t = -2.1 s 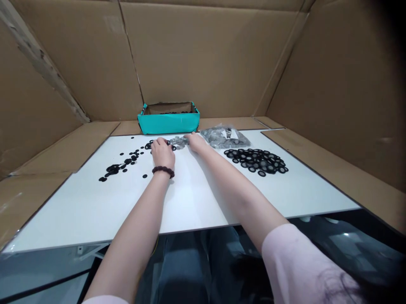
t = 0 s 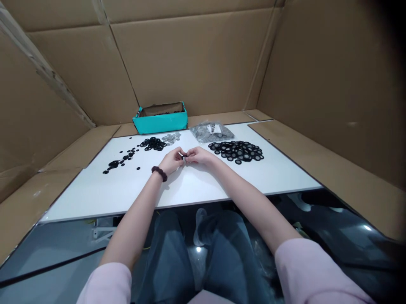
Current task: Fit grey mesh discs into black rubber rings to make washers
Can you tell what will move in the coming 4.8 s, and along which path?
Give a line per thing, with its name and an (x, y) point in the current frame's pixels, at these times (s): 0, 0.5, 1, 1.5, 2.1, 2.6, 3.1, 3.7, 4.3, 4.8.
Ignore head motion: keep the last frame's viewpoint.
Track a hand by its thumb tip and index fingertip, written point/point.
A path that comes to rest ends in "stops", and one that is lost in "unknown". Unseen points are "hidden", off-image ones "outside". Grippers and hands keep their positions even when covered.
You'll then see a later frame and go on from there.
left hand: (184, 164)/(185, 158) (182, 164)/(184, 158) (186, 157)/(184, 160) (188, 153)/(185, 153) (187, 152)/(188, 152) (186, 151)/(186, 152) (184, 152)/(189, 149) (186, 153)/(186, 156) (185, 153)/(188, 149) (186, 151)/(186, 153)
right hand: (183, 163)/(187, 160) (182, 163)/(185, 162) (184, 160)/(186, 159) (187, 154)/(188, 155) stops

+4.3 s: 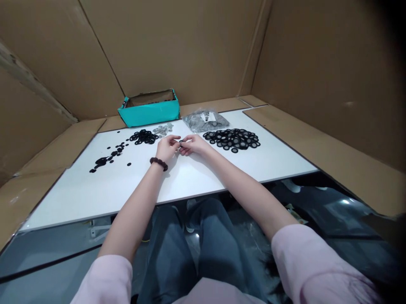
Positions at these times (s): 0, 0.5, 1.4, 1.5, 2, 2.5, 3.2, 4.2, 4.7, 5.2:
black rubber ring: (181, 143) (181, 144) (181, 144) (180, 144) (181, 141) (180, 143) (175, 134) (176, 140) stops
grey mesh disc: (181, 143) (181, 144) (181, 144) (180, 144) (181, 141) (180, 143) (175, 135) (176, 140) stops
right hand: (178, 145)/(182, 144) (181, 143)/(182, 144) (179, 145)/(182, 146) (180, 145)/(182, 146) (178, 143)/(182, 141) (179, 145)/(182, 145) (175, 135)/(175, 135) (177, 140)/(175, 140) (177, 144)/(172, 143) (177, 143)/(172, 142)

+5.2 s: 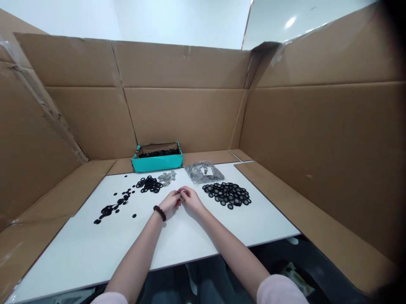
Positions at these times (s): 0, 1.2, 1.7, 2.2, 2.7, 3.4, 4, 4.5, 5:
black rubber ring: (181, 193) (237, 193) hidden hidden hidden hidden hidden hidden hidden
grey mesh disc: (181, 193) (237, 193) hidden hidden hidden hidden hidden hidden hidden
black rubber ring: hidden hidden hidden hidden hidden hidden hidden (159, 185) (169, 190)
grey mesh disc: hidden hidden hidden hidden hidden hidden hidden (178, 182) (189, 190)
right hand: (182, 195)/(177, 194) (235, 194)/(234, 195) unknown

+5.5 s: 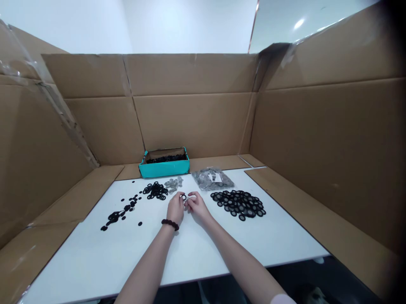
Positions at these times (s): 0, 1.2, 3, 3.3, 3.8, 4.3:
left hand: (180, 198)/(185, 195) (182, 202)/(184, 204) (184, 200)/(185, 201) (183, 199)/(185, 200) (183, 199)/(187, 196) (185, 202)/(187, 200)
right hand: (186, 200)/(189, 196) (184, 204)/(187, 206) unknown

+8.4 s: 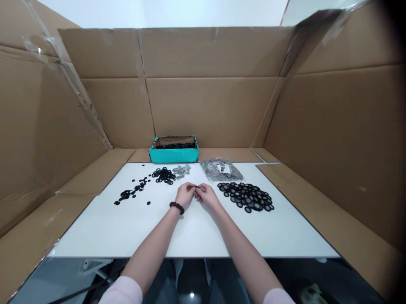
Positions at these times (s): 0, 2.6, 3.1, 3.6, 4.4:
black rubber ring: (196, 187) (194, 183) (194, 187) (195, 188) (234, 181)
grey mesh disc: (196, 187) (194, 184) (194, 187) (195, 188) (234, 181)
right hand: (194, 190)/(197, 190) (197, 185)/(193, 183) (196, 187)/(194, 187) (196, 188)/(195, 189) (234, 183)/(229, 183)

